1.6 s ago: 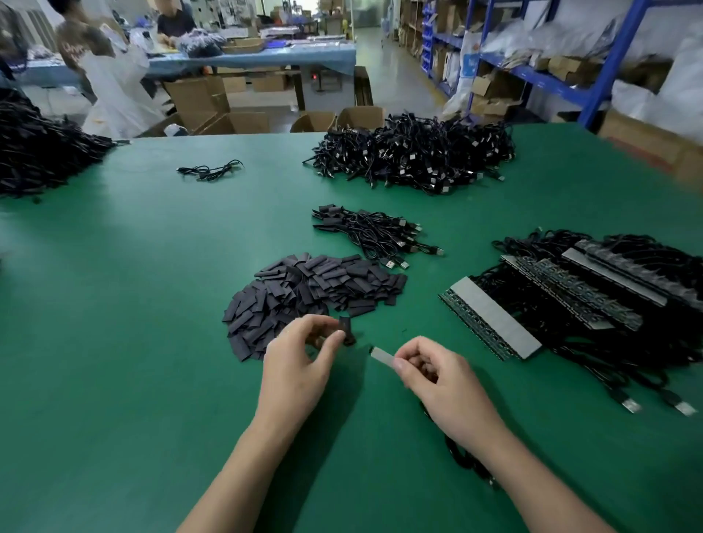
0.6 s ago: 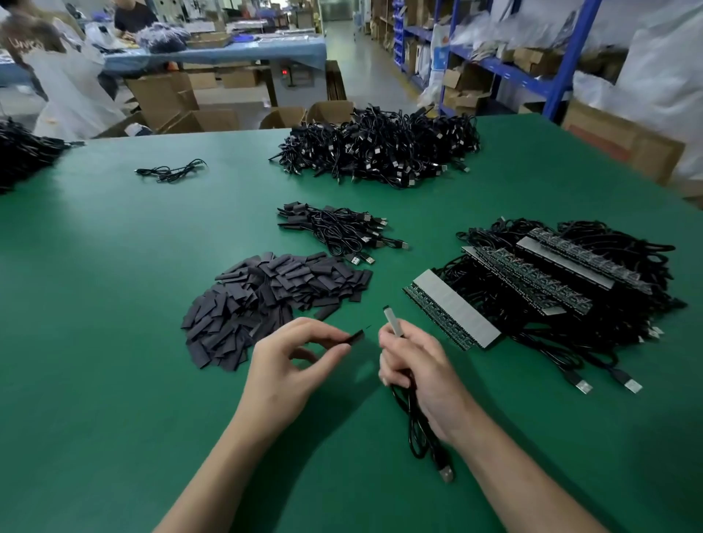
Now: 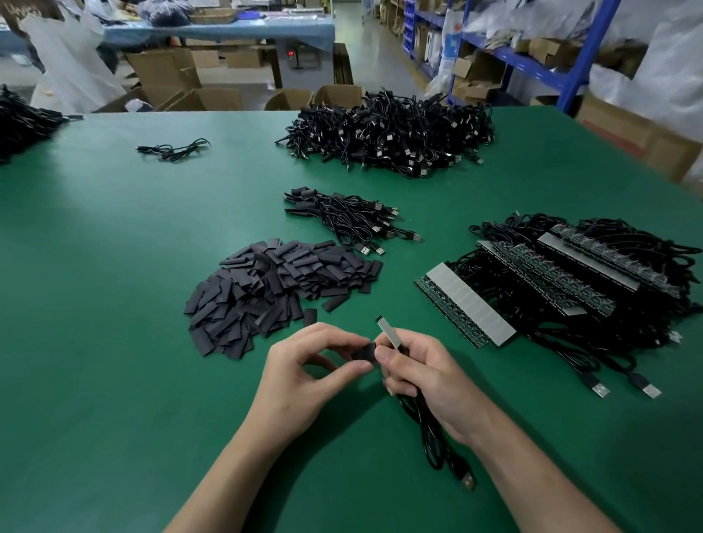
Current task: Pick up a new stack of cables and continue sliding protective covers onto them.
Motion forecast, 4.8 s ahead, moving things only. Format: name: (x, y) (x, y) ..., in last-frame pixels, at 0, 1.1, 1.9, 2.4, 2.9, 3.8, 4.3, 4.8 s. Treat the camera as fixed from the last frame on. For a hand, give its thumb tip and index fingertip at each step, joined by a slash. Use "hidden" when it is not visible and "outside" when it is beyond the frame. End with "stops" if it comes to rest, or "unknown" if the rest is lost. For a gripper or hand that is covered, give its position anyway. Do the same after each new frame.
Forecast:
black USB cable with small circuit board: (425, 421) (427, 422) (426, 426) (425, 426) (430, 433) (445, 442) (449, 442) (443, 429)
flat black protective sleeve: (364, 353) (363, 355) (351, 364) (332, 347) (339, 344) (338, 356) (343, 365) (345, 361)
left hand: (367, 364)/(367, 344) (365, 363)/(366, 347) (361, 369)/(364, 355) (340, 347)/(342, 348) (346, 350)/(347, 337) (347, 361)/(351, 346) (350, 372)/(354, 357) (354, 368)/(357, 353)
right hand: (375, 346)/(376, 360) (376, 355)/(371, 360) (372, 365)/(374, 372) (378, 341)/(375, 367) (376, 349)/(376, 373) (372, 362)/(384, 387) (370, 366)/(386, 391) (377, 361)/(373, 338)

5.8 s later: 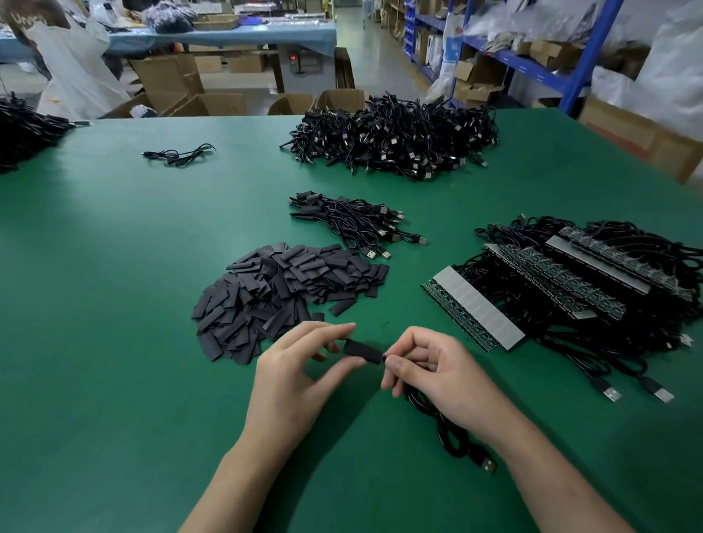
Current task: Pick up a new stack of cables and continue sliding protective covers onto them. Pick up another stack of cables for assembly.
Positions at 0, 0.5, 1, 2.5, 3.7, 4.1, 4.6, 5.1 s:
black USB cable with small circuit board: (439, 418) (429, 413) (427, 412) (351, 210) hidden hidden hidden hidden
flat black protective sleeve: (364, 352) (372, 344) (371, 342) (308, 187) hidden hidden hidden hidden
circuit board strip with attached black cables: (626, 260) (626, 260) (626, 260) (626, 260) (626, 260) (648, 270) (643, 271) (650, 249)
left hand: (359, 358)/(352, 330) (348, 348)/(352, 330) (352, 347)/(355, 330) (313, 324)/(318, 314) (598, 274)/(592, 259) (648, 270)/(647, 251) (656, 248)/(637, 244) (643, 228)/(680, 213)
right hand: (388, 360)/(391, 365) (388, 352)/(394, 353) (387, 350)/(394, 350) (357, 205)/(360, 218) (450, 362)/(435, 322) (443, 364)/(431, 365) (446, 354)/(448, 342) (607, 309)/(628, 284)

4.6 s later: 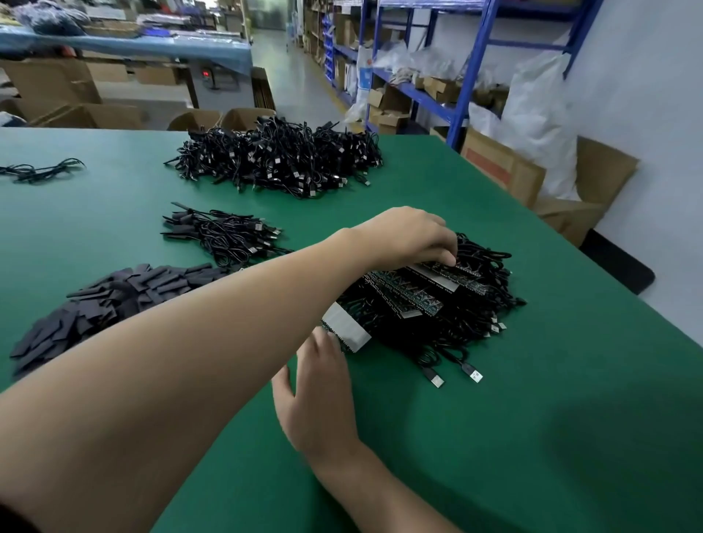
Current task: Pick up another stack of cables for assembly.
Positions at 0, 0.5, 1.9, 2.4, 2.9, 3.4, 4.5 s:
circuit board strip with attached black cables: (459, 275) (462, 256) (462, 247) (406, 247) (307, 248) (258, 406) (263, 391)
left hand: (456, 255)/(450, 252) (446, 239)/(472, 226) (441, 217)/(480, 225) unknown
right hand: (287, 365)/(288, 354) (418, 309)/(432, 287) (410, 307)/(427, 270) (401, 307)/(420, 274) (386, 258)/(373, 257) (173, 309)/(189, 325) (239, 368)/(254, 352)

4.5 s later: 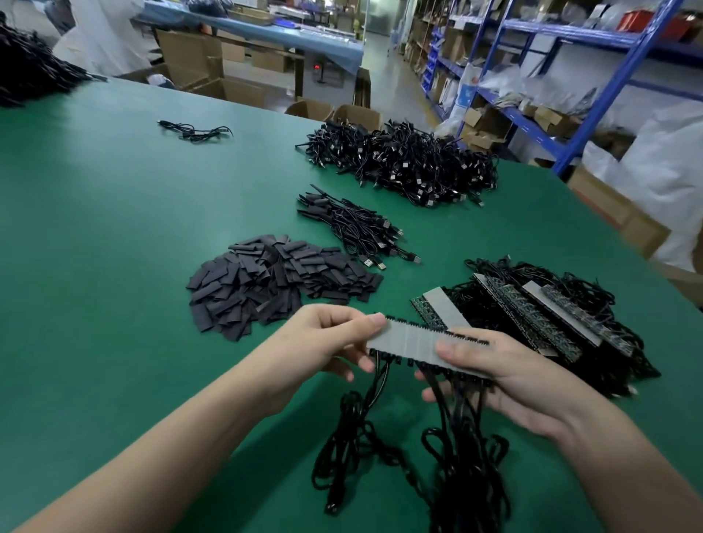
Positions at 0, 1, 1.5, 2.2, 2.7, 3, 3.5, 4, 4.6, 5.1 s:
circuit board strip with attached black cables: (426, 385) (373, 391) (380, 397) (380, 394) stops
black USB cable with small circuit board: hidden hidden hidden (335, 414) (431, 331) (421, 329) (432, 375) (431, 366) (425, 363) (424, 360)
flat black protective sleeve: (308, 317) (308, 317) (308, 317) (308, 317) (308, 317) (310, 317) (312, 327) (352, 347) (358, 354) (344, 329)
left hand: (389, 322)/(382, 344) (355, 337)/(351, 360) (359, 339)/(347, 373) (346, 317)/(364, 321) (322, 324)/(304, 303) (305, 320)/(310, 309) (318, 325)/(316, 320) (346, 336)/(354, 342) (370, 363)/(361, 345) (350, 337)/(350, 329)
right hand: (426, 359)/(414, 346) (362, 344)/(358, 349) (363, 349)/(358, 355) (348, 352)/(337, 342) (455, 263)/(438, 291) (400, 317)/(411, 344) (373, 352)/(386, 375) (369, 353)/(386, 366) (372, 354)/(373, 364) (391, 332)/(380, 348)

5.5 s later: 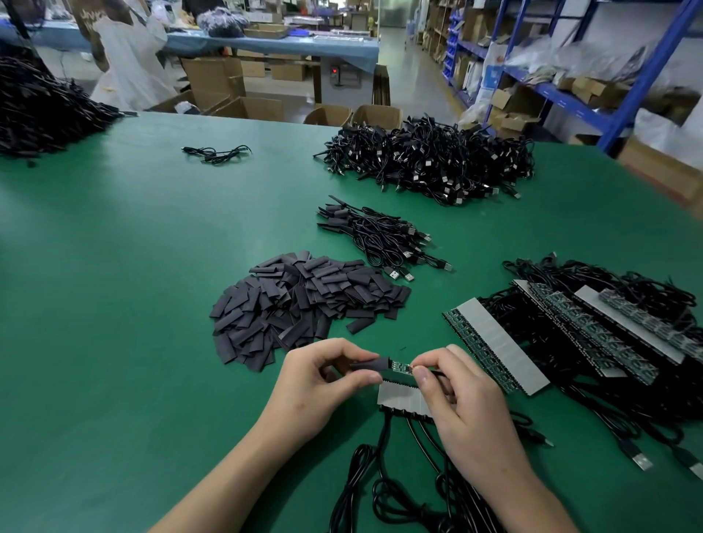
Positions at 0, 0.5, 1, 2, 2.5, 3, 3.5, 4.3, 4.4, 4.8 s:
flat black protective sleeve: (370, 365) (370, 368) (373, 376) (373, 380) (373, 379) (375, 381) (375, 375) (385, 362) (389, 359) (396, 358)
left hand: (379, 376)/(377, 361) (379, 374)/(376, 361) (382, 383)/(380, 367) (383, 384)/(382, 377) (382, 384)/(380, 382) (384, 388)/(384, 374) (383, 381)/(385, 368) (376, 369)/(368, 338) (374, 365)/(372, 339) (380, 369)/(381, 339)
right hand: (421, 362)/(411, 377) (415, 373)/(409, 381) (414, 375)/(410, 383) (415, 372)/(410, 384) (414, 371)/(410, 387) (404, 385)/(389, 369) (408, 385)/(415, 397) (407, 385)/(407, 382) (410, 383)/(408, 380) (413, 380)/(414, 386)

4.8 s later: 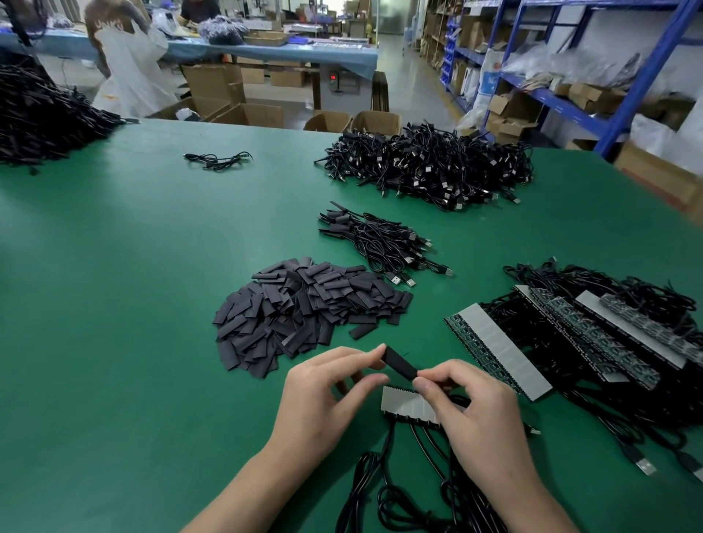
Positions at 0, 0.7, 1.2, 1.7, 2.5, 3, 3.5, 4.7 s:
circuit board strip with attached black cables: (421, 442) (421, 442) (421, 442) (424, 440) (406, 433) (404, 434) (403, 439) (403, 440)
black USB cable with small circuit board: (460, 402) (441, 396) (447, 379) (382, 216) hidden hidden hidden hidden
flat black protective sleeve: (400, 364) (380, 363) (365, 336) (331, 186) hidden hidden hidden hidden
left hand: (385, 376)/(385, 345) (365, 357)/(366, 356) (349, 342)/(347, 332) (406, 422)/(396, 374) (385, 367)/(374, 395) (386, 371)/(369, 403) (386, 373)/(364, 407) (382, 375)/(362, 411)
right hand: (417, 385)/(418, 392) (399, 402)/(403, 382) (419, 379)/(413, 378) (370, 195)/(379, 188) (385, 388)/(385, 380) stops

